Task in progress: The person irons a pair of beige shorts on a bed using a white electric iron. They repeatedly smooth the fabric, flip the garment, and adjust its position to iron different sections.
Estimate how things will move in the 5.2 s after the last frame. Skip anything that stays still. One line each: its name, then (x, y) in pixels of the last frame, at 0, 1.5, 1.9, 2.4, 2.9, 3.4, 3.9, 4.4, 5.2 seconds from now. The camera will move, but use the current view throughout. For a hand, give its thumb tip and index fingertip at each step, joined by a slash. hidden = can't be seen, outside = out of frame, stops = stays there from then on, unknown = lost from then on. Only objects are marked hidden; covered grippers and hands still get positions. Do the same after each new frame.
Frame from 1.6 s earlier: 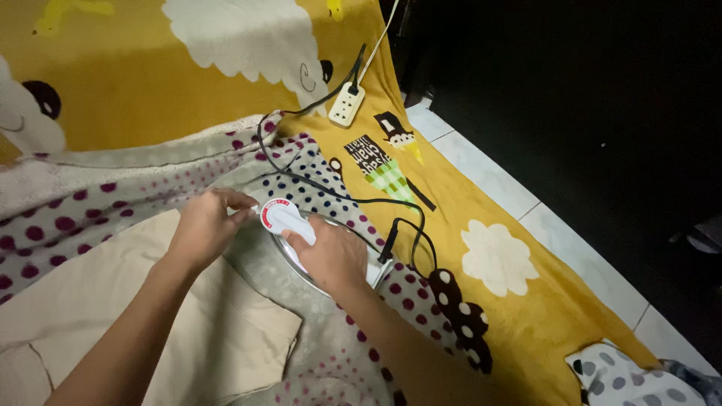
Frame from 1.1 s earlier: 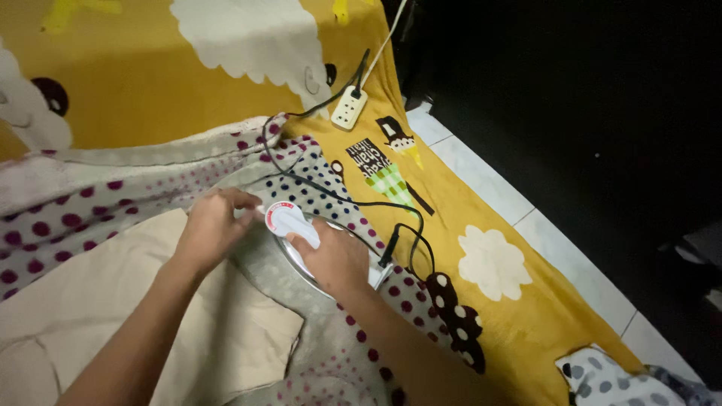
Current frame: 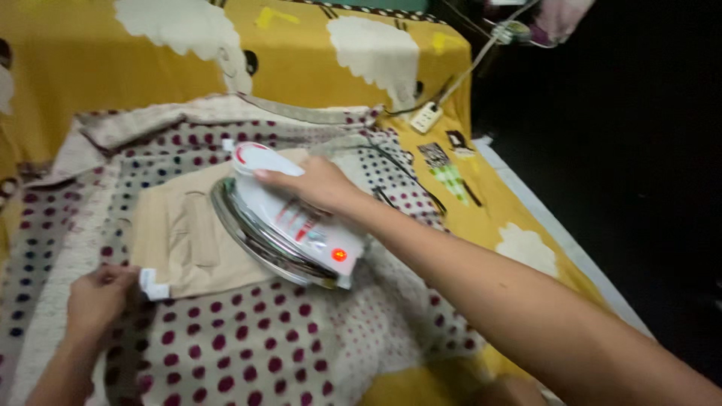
white electric iron: (288, 220) (245, 211) (257, 221) (272, 237) (262, 200) (326, 222) (322, 205) (315, 176) (320, 199)
beige shorts: (237, 228) (220, 227) (225, 232) (231, 230) (214, 228) (220, 236) stops
left hand: (131, 276)/(126, 283) (130, 229)/(119, 239) (132, 228)/(121, 239) (132, 232)/(121, 243) (133, 231)/(122, 246) (127, 236)/(113, 243) (257, 234)/(239, 208) (264, 234)/(246, 207) (247, 209)/(239, 181)
right hand: (258, 178)/(289, 200) (224, 195)/(253, 203) (238, 205)/(265, 199) (257, 234)/(279, 222) (236, 184)/(266, 182) (306, 200)/(338, 198) (308, 181)/(337, 185) (305, 152)/(327, 161) (308, 175)/(330, 185)

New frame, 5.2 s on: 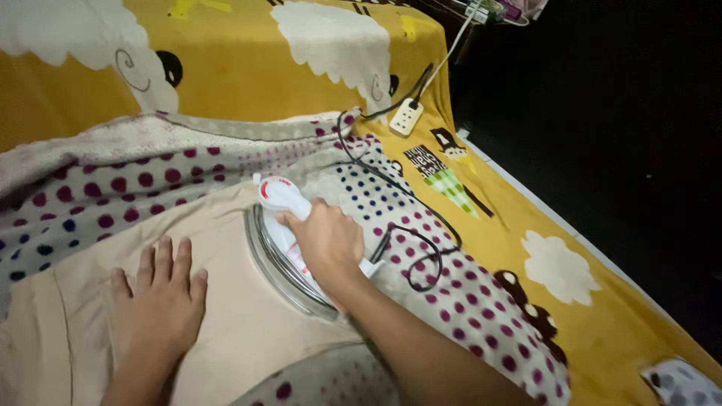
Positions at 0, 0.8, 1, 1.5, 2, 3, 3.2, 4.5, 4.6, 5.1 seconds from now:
white electric iron: (300, 248) (301, 287) (236, 334) (179, 383) (179, 349) (142, 331) (136, 308) (90, 260) (103, 267) (229, 327)
beige shorts: (180, 304) (191, 282) (193, 274) (184, 282) (153, 287) (191, 283) (193, 283) (179, 281) (186, 298) (180, 300)
left hand: (201, 274)/(182, 237) (27, 397)/outside outside outside (20, 373)/(42, 336) outside outside outside outside (14, 389)/outside
right hand: (280, 219)/(311, 225) (266, 280)/(303, 264) (209, 343)/(245, 296) (144, 389)/(189, 331) (123, 374)/(190, 325) (55, 337)/(104, 275) (41, 289)/(92, 240) (24, 246)/(57, 200) (33, 260)/(57, 214) (200, 340)/(210, 277)

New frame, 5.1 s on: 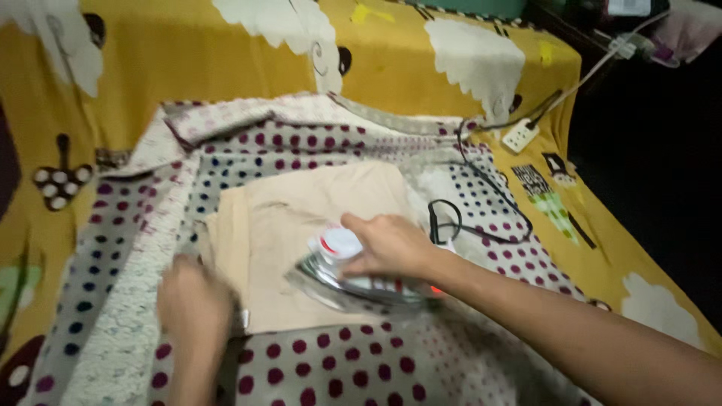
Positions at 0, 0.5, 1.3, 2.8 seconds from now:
white electric iron: (363, 275) (345, 219) (380, 216) (421, 226)
left hand: (210, 276)/(197, 270) (261, 234)/(228, 208) (255, 237)/(227, 212) (319, 255)/(310, 222)
right hand: (342, 277)/(355, 232) (317, 200)/(345, 170) (357, 199)/(376, 173) (406, 193)/(438, 177)

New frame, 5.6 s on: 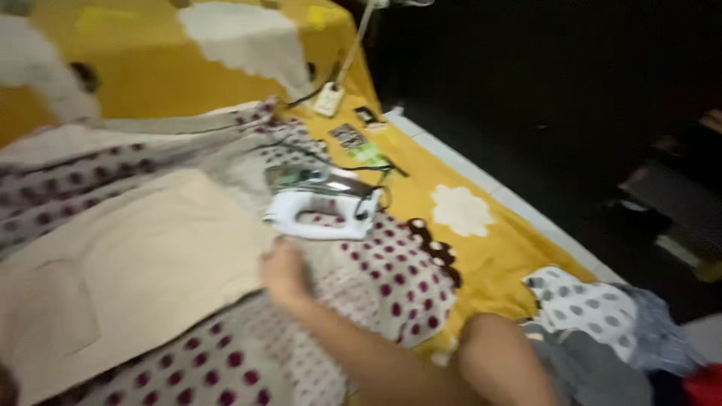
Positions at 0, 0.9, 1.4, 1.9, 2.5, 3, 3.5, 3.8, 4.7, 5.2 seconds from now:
beige shorts: (135, 276) (135, 345) (140, 345) (146, 341) (136, 343) (133, 335) (72, 285) outside (102, 324) (98, 327)
left hand: (51, 370)/(6, 371) outside outside outside outside outside outside outside outside outside
right hand: (264, 256)/(277, 254) (161, 271)/(159, 245) (168, 231)/(161, 221) (175, 224)/(170, 217) (157, 233)/(188, 208) (178, 236)/(196, 227) (161, 175)/(162, 173) (178, 138)/(161, 127) (232, 279)/(243, 274) (239, 282)/(249, 279)

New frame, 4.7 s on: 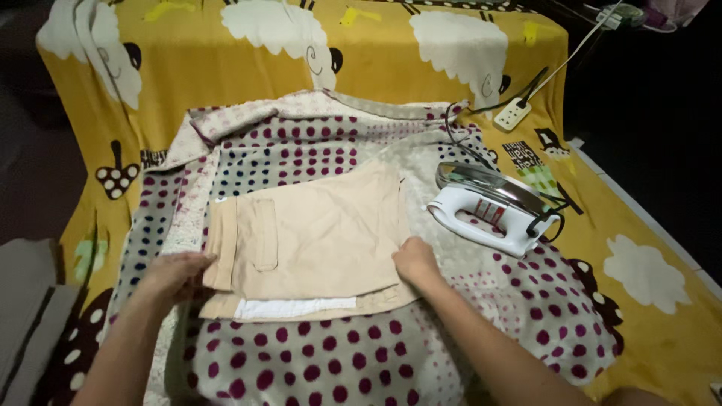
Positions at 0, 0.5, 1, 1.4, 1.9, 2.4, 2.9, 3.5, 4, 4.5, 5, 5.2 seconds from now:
white electric iron: (492, 209) (492, 209) (492, 209) (492, 209) (492, 209) (492, 209) (492, 209) (495, 215) (486, 218) (393, 212) (333, 274) (321, 273)
left hand: (211, 254)/(207, 263) (193, 268)/(202, 272) (194, 270)/(205, 277) (188, 265)/(201, 272) (193, 281)/(207, 287) (241, 273)/(231, 257) (312, 280)/(290, 253) (360, 292)/(333, 259) (369, 308)/(349, 274) (198, 277)/(197, 295) (205, 295)/(207, 302) (203, 296)/(206, 302)
right hand: (396, 250)/(404, 250) (408, 254)/(416, 255) (403, 236)/(403, 238) (397, 246)/(395, 248) (412, 270)/(409, 274) (368, 266)/(374, 235) (356, 305)/(372, 275) (471, 246)/(476, 227) (445, 234)/(456, 225) (368, 206)/(382, 197) (289, 274)/(315, 244) (288, 281)/(303, 249)

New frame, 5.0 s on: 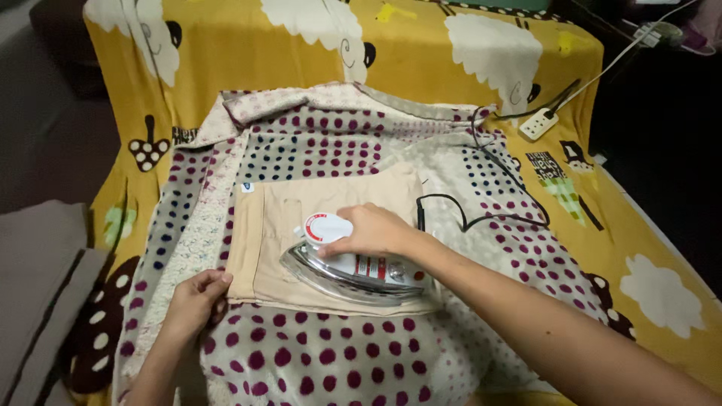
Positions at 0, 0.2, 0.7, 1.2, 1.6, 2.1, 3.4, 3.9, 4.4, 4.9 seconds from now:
white electric iron: (355, 265) (342, 263) (324, 272) (295, 263) (278, 228) (275, 241) (335, 242) (358, 262) (346, 212) (384, 262)
left hand: (230, 277)/(231, 283) (228, 278)/(230, 283) (227, 280)/(230, 288) (223, 282)/(229, 291) (229, 282)/(236, 293) (228, 285)/(237, 293) (243, 277)/(235, 294) (246, 273)/(238, 279) (278, 245)/(262, 220) (280, 244)/(262, 221)
right hand: (318, 261)/(341, 235) (317, 268)/(329, 239) (303, 272)/(319, 242) (272, 259)/(297, 230) (250, 206)/(280, 195) (259, 240)/(280, 214) (303, 227)/(335, 204) (336, 261)/(349, 231) (320, 194)/(352, 181) (366, 251)/(388, 227)

